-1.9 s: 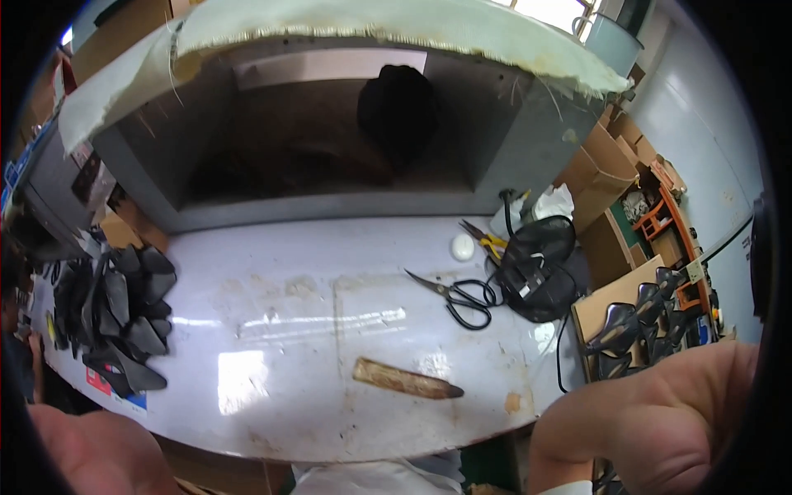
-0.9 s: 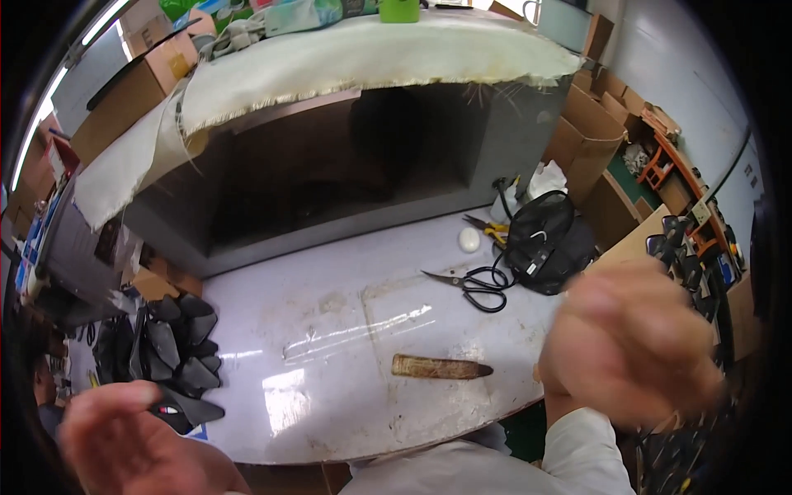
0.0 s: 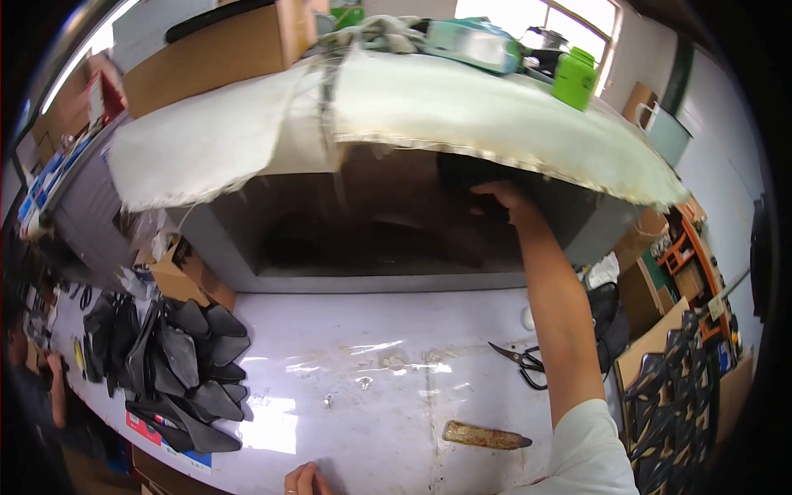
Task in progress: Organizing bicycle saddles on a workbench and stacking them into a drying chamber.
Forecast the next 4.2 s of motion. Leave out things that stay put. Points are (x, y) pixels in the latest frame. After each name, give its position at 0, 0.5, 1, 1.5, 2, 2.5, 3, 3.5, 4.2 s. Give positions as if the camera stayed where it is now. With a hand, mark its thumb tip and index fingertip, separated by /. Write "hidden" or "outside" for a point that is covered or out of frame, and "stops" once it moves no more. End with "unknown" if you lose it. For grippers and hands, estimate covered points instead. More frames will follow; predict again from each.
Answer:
stack of black bicycle saddles: (470, 181) hidden hidden hidden hidden hidden hidden (330, 159) (330, 159)
stack of black bicycle saddles: hidden hidden hidden (467, 179) (405, 178) (342, 180) (331, 179) (379, 164) (379, 164)
right hand: (470, 190)/(473, 194) (342, 141)/(336, 142) (340, 155)/(359, 143) (477, 177)/(489, 147) (488, 151)/(487, 136) (358, 159)/(371, 139) (352, 174)/(374, 157) outside outside

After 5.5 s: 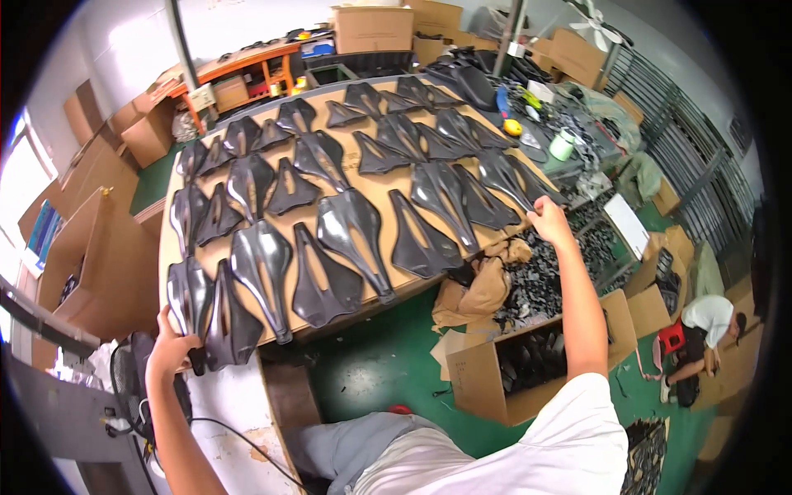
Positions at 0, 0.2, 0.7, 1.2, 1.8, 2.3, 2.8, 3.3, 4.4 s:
stack of glossy black saddle shells: (189, 301) (176, 297) (256, 263) (258, 268) (260, 270) (238, 275) (140, 410) outside outside
stack of glossy black saddle shells: (512, 179) (498, 175) (436, 192) (411, 172) (339, 209) hidden hidden hidden hidden
stack of glossy black saddle shells: hidden hidden (530, 186) (530, 186) (530, 186) (530, 186) (523, 175) (475, 199) (408, 239)
left hand: (195, 345)/(167, 306) (173, 336)/(148, 309) (275, 309)/(245, 276) (280, 303)/(246, 267) (270, 285)/(249, 281) (253, 270)/(267, 269) (159, 484)/(176, 462) outside outside
right hand: (529, 213)/(538, 205) (517, 206)/(526, 185) (470, 230)/(466, 203) (442, 233)/(436, 191) (367, 263)/(362, 207) (279, 322)/(270, 244) (520, 183)/(532, 173) (457, 194)/(476, 162) (380, 209)/(395, 191)

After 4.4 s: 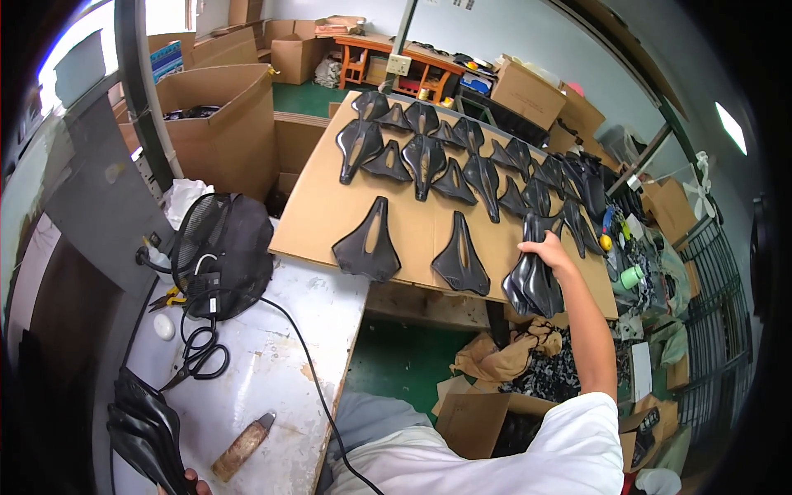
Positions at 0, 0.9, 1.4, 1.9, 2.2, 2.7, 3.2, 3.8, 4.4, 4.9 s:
stack of glossy black saddle shells: (146, 431) outside (163, 481) (167, 494) (179, 491) (178, 479) outside (184, 490) outside (177, 484)
stack of glossy black saddle shells: (535, 275) (364, 253) (176, 482) hidden hidden hidden hidden hidden hidden hidden
left hand: (157, 487)/(166, 463) outside outside/(149, 484) outside outside outside outside outside outside outside
right hand: (521, 244)/(529, 239) (385, 191)/(381, 196) outside outside (238, 491)/(213, 489) (140, 431)/(134, 410) (165, 469)/(139, 436) (140, 450)/(138, 435) (143, 454)/(140, 440) (137, 434)/(141, 441)

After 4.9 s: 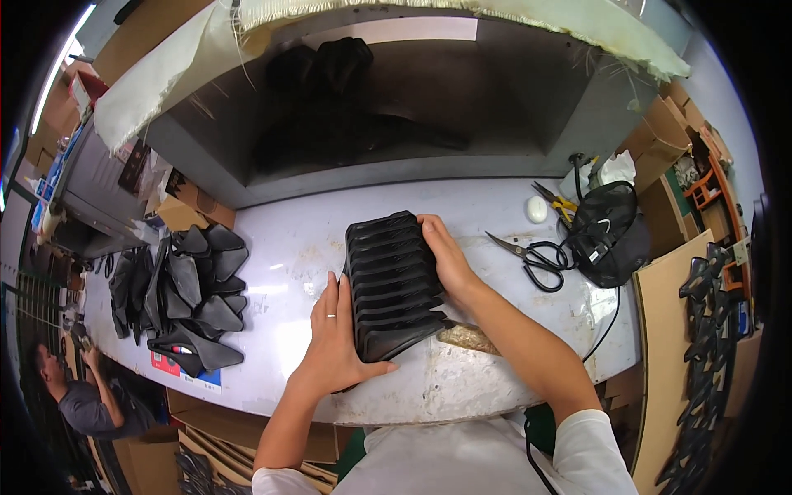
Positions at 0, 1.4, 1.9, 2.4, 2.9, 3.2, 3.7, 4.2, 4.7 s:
stack of glossy black saddle shells: (392, 285) (463, 221) (496, 92) hidden hidden hidden hidden hidden hidden
stack of glossy black saddle shells: hidden hidden hidden hidden hidden (711, 424) (700, 393) (666, 466) (667, 464)
left hand: (392, 366)/(340, 277) (464, 269)/(480, 266) (483, 59)/(495, 67) (475, 72)/(475, 52) (445, 95)/(458, 96) (495, 311)/(506, 319) (539, 381)/(541, 392) (545, 363)/(546, 375) (555, 362)/(556, 375)
right hand: (425, 222)/(408, 225) (495, 272)/(476, 241) (515, 68)/(488, 73) (603, 349)/(572, 303) (608, 380)/(612, 349) (662, 367)/(663, 355) (692, 402)/(688, 401) (657, 487)/(660, 475) (664, 482)/(665, 477)

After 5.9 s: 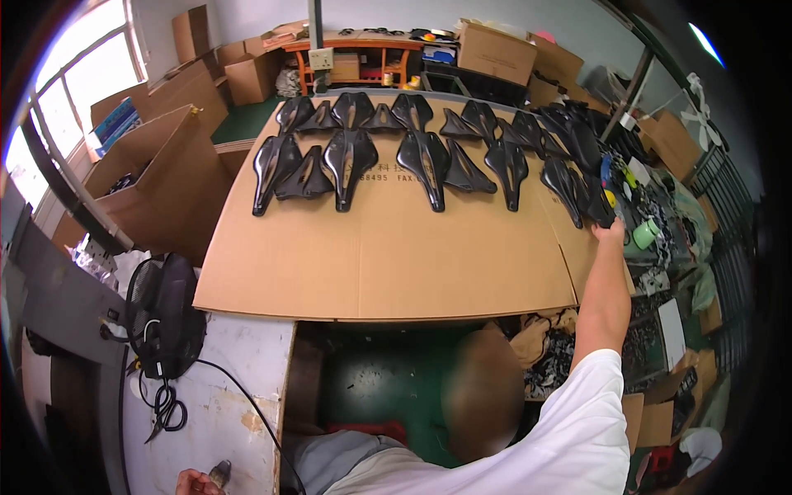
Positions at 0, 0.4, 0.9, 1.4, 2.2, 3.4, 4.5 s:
stack of glossy black saddle shells: (594, 198) (569, 181) (452, 170) (468, 197) (291, 149) (120, 483) (158, 456)
left hand: (184, 480)/(195, 474) (191, 477)/(203, 473) (201, 436)/(214, 433) (196, 450)/(208, 450) outside outside/(160, 470) (195, 493)/(170, 478)
right hand: (614, 214)/(606, 217) (600, 201)/(594, 194) (493, 180)/(480, 173) (497, 201)/(486, 206) (325, 152)/(325, 151) (187, 481)/(140, 423) (423, 187)/(439, 166)

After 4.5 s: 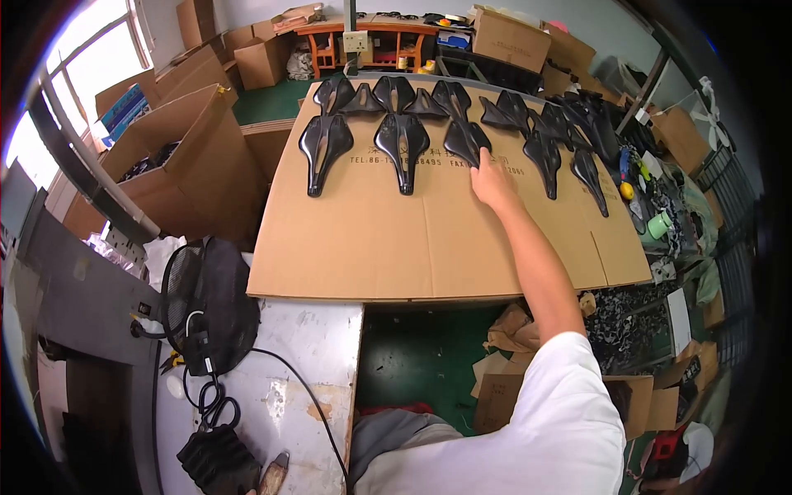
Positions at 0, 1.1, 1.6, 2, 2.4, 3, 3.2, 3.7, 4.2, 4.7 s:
stack of glossy black saddle shells: (219, 460) (211, 455) (212, 462) (221, 455) (211, 492) outside outside outside outside outside
stack of glossy black saddle shells: (468, 142) (591, 169) (513, 142) (413, 136) (383, 113) (327, 132) (343, 117) (352, 149) (210, 480) outside
left hand: (249, 490)/(218, 476) (240, 486)/(212, 475) (246, 488)/(212, 473) (251, 493)/(207, 472) outside outside outside outside outside outside
right hand: (476, 171)/(490, 152) (599, 195)/(611, 177) (521, 184)/(532, 145) (400, 169)/(420, 136) (381, 155)/(399, 116) (338, 169)/(339, 117) (356, 157)/(359, 106) (352, 185)/(352, 157) outside/(223, 468) outside

